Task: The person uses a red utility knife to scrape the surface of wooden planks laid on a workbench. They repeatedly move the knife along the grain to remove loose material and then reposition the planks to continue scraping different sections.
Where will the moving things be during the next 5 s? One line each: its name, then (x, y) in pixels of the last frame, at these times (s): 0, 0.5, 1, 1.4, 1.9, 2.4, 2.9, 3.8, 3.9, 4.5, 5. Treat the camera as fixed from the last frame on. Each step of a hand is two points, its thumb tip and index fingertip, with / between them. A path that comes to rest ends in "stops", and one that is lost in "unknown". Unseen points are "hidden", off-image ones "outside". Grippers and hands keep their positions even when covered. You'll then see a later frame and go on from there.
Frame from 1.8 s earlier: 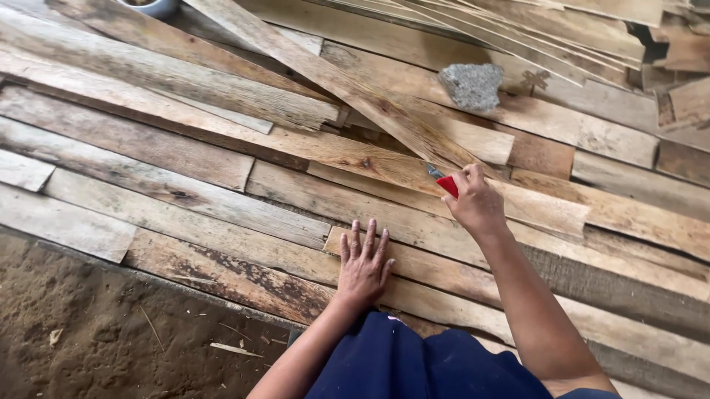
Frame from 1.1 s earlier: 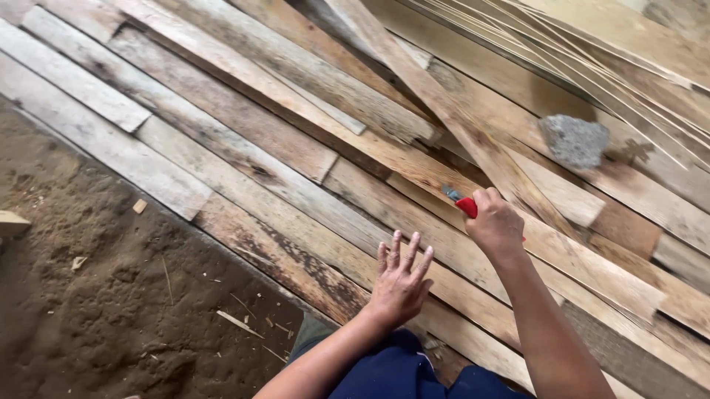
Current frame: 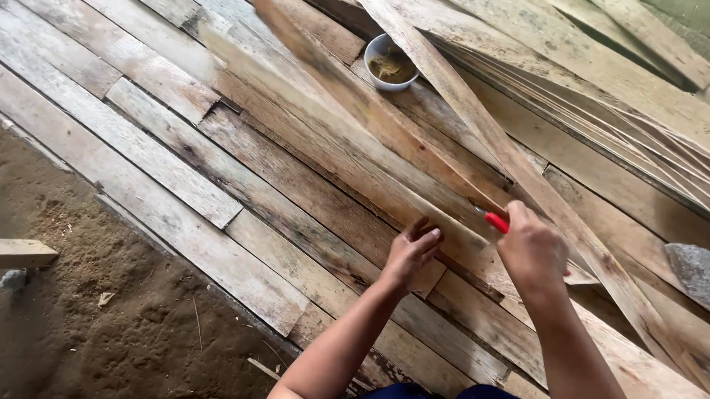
red utility knife: (499, 224) (506, 310) (467, 211) (503, 239) (504, 220) (515, 220) (642, 250) outside outside outside outside
bunch of thin wooden strips: (349, 144) (334, 199) (312, 225) (314, 221) (316, 223) (302, 227) (322, 233) outside outside outside outside
long tan wooden strip: hidden (442, 154) (442, 154) (442, 154) (435, 150) (440, 152) (515, 164) outside hidden outside outside
left hand: (439, 230)/(425, 218) (390, 254)/(417, 239) (383, 272)/(386, 268) (386, 265)/(388, 269) (387, 271)/(384, 276) (382, 282)/(383, 288) (406, 301)/(412, 306) outside outside outside outside
right hand: (509, 240)/(510, 226) (526, 322)/(494, 300) (451, 226)/(475, 185) (493, 248)/(484, 237) (492, 230)/(510, 188) (513, 207)/(516, 199) (625, 247)/(622, 224) unknown

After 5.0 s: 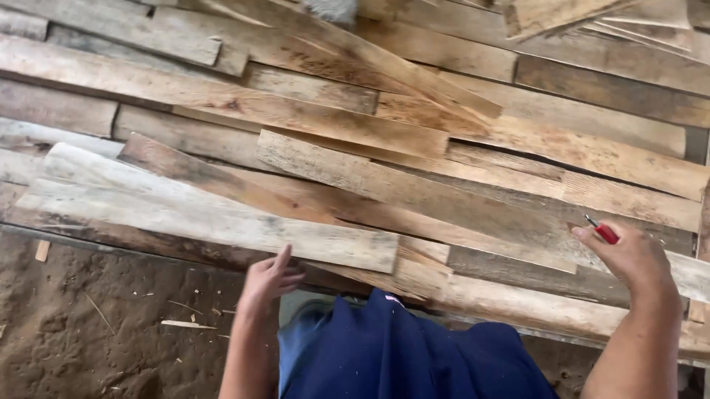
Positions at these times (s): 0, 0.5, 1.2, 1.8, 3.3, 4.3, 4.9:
red utility knife: (606, 233) (683, 233) (625, 224) (533, 227) (564, 233) (605, 259) (666, 327)
bunch of thin wooden strips: (222, 218) (234, 245) stops
long tan wooden strip: (488, 216) (555, 226) (615, 215) (598, 208) (608, 207) (621, 225) (672, 232)
left hand: (291, 246)/(295, 261) (423, 225)/(408, 199) (444, 211)/(427, 184) (451, 209)/(434, 179) (455, 211)/(440, 181) (453, 209)/(434, 181) (588, 265)/(610, 232)
right hand: (574, 229)/(594, 233) (648, 236)/(659, 245) (615, 228)/(618, 216) (531, 227)/(524, 210) (559, 235)/(563, 220) (589, 261)/(595, 256) (670, 315)/(659, 319)

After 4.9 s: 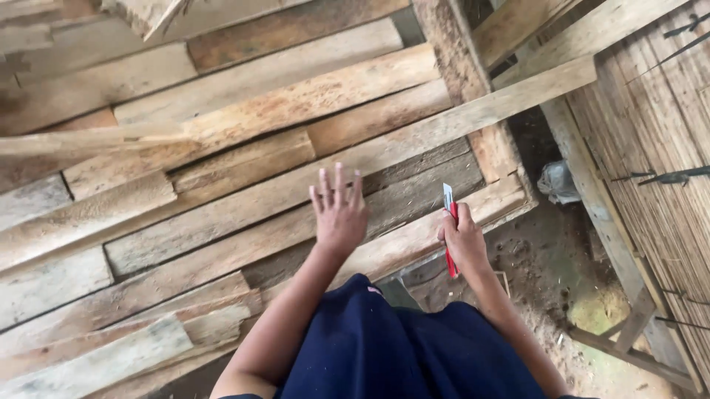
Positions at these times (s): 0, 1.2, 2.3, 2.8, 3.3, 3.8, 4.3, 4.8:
red utility knife: (451, 222) (470, 126) (480, 131) (470, 127) (475, 126) (522, 144) (523, 130) (551, 162)
long tan wooden strip: (361, 164) (392, 146) (395, 148) (388, 150) (390, 150) (391, 149) (308, 181) (298, 188)
short pale wooden strip: hidden hidden hidden hidden hidden hidden (567, 74) (590, 110)
left hand: (368, 209)/(359, 173) (459, 137)/(448, 110) (462, 137)/(452, 111) (460, 140)/(451, 113) (460, 143)/(451, 112) (463, 140)/(455, 110) (459, 140)/(455, 112) (454, 139)/(449, 109)
right hand: (447, 211)/(447, 216) (469, 133)/(472, 135) (480, 136)/(482, 141) (469, 133)/(473, 132) (479, 131)/(480, 134) (515, 131)/(514, 140) (510, 107)/(516, 114) (557, 130)/(561, 134)

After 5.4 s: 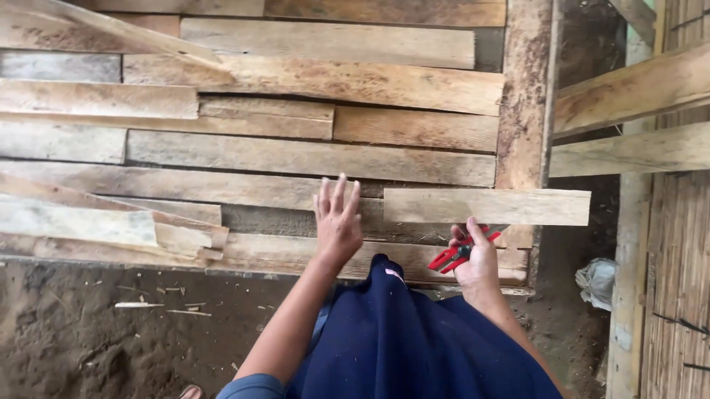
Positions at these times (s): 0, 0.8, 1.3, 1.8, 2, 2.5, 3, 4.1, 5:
red utility knife: (460, 252) (439, 254) (547, 214) (546, 215) (545, 216) (537, 220) (519, 228) (501, 201) (505, 205)
short pale wooden strip: (486, 206) (454, 198) (453, 198) (450, 201) (450, 200) (452, 197) (449, 199) stops
left hand: (358, 219)/(360, 185) (364, 216)/(367, 193) (363, 216)/(359, 187) (363, 215)/(361, 187) (362, 215)/(360, 187) (406, 217)/(408, 187) (464, 221)/(467, 179) (480, 217)/(490, 183) (483, 215)/(491, 183)
right hand: (470, 219)/(473, 226) (434, 227)/(431, 229) (520, 214)/(544, 208) (514, 218)/(541, 211) (515, 218)/(541, 210) (520, 217)/(532, 213) (511, 226)/(517, 223) (497, 210)/(499, 211) (499, 213)/(503, 219)

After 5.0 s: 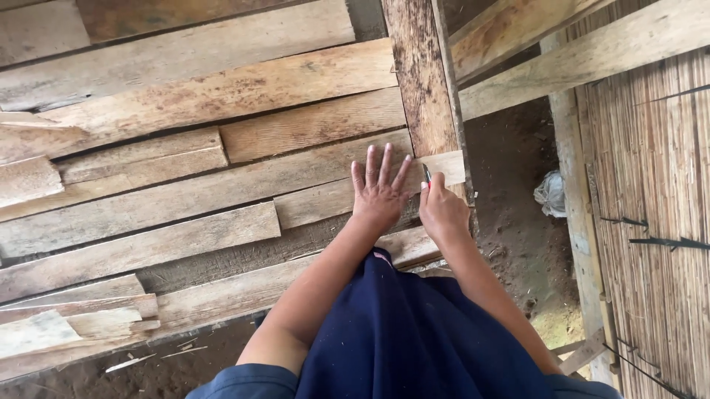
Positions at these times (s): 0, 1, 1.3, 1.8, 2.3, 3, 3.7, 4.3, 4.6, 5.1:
red utility knife: (427, 178) (425, 202) (461, 191) (460, 155) (456, 153) (465, 172) (452, 208) (427, 88) (416, 30) (405, 29)
short pale wooden strip: (371, 190) (370, 191) (370, 189) (365, 190) (364, 191) (347, 196) (346, 194) (354, 197) stops
small square wood piece: hidden hidden hidden (434, 172) (434, 173) (435, 182) (425, 177) (385, 55) (375, 3) (363, 8)
left hand: (410, 193)/(409, 158) (411, 196)/(409, 159) (409, 196)/(409, 159) (407, 195)/(409, 159) (409, 195)/(409, 158) (408, 195)/(408, 158) (390, 202)/(380, 167) (341, 84)/(336, 55) (336, 44)/(341, 21) (354, 30)/outside
right hand: (422, 189)/(430, 192) (422, 209)/(429, 212) (454, 194)/(462, 183) (457, 173)/(461, 158) (455, 170)/(456, 158) (444, 184)/(452, 182) (436, 190)/(446, 184) (400, 77)/(411, 72) (393, 22)/(401, 15) (386, 29)/(390, 24)

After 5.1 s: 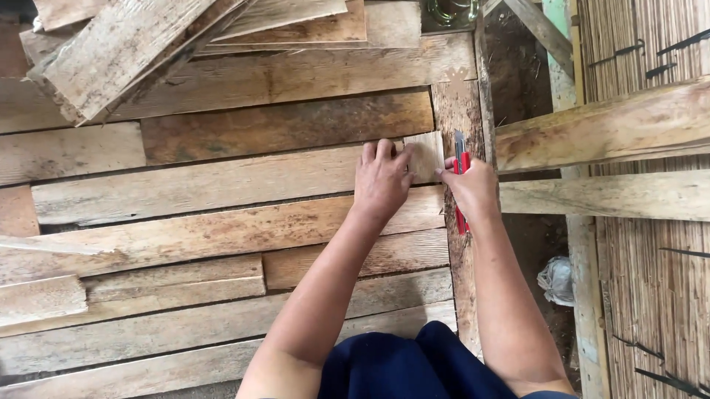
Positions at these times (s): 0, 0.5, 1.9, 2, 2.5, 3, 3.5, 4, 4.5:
red utility knife: (461, 181) (460, 165) (447, 298) (424, 313) (403, 318) (398, 317) (414, 352) (411, 304) (469, 335)
small square wood piece: (423, 157) (424, 158) (406, 293) (396, 313) (383, 315) (379, 312) (387, 315) (381, 320) (382, 324)
left hand: (412, 178)/(410, 149) (415, 179)/(412, 149) (378, 262)/(385, 247) (372, 311)/(377, 290) (390, 343)/(385, 305) (389, 340)/(385, 303) (392, 340)/(385, 302) (395, 340)/(385, 302) (377, 339)/(377, 301)
right hand: (442, 177)/(446, 171) (440, 173)/(446, 168) (424, 300)/(426, 291) (406, 322)/(410, 312) (405, 328)/(407, 320) (401, 334)/(404, 323) (422, 367)/(421, 359) (404, 314)/(410, 307) (455, 347)/(458, 332)

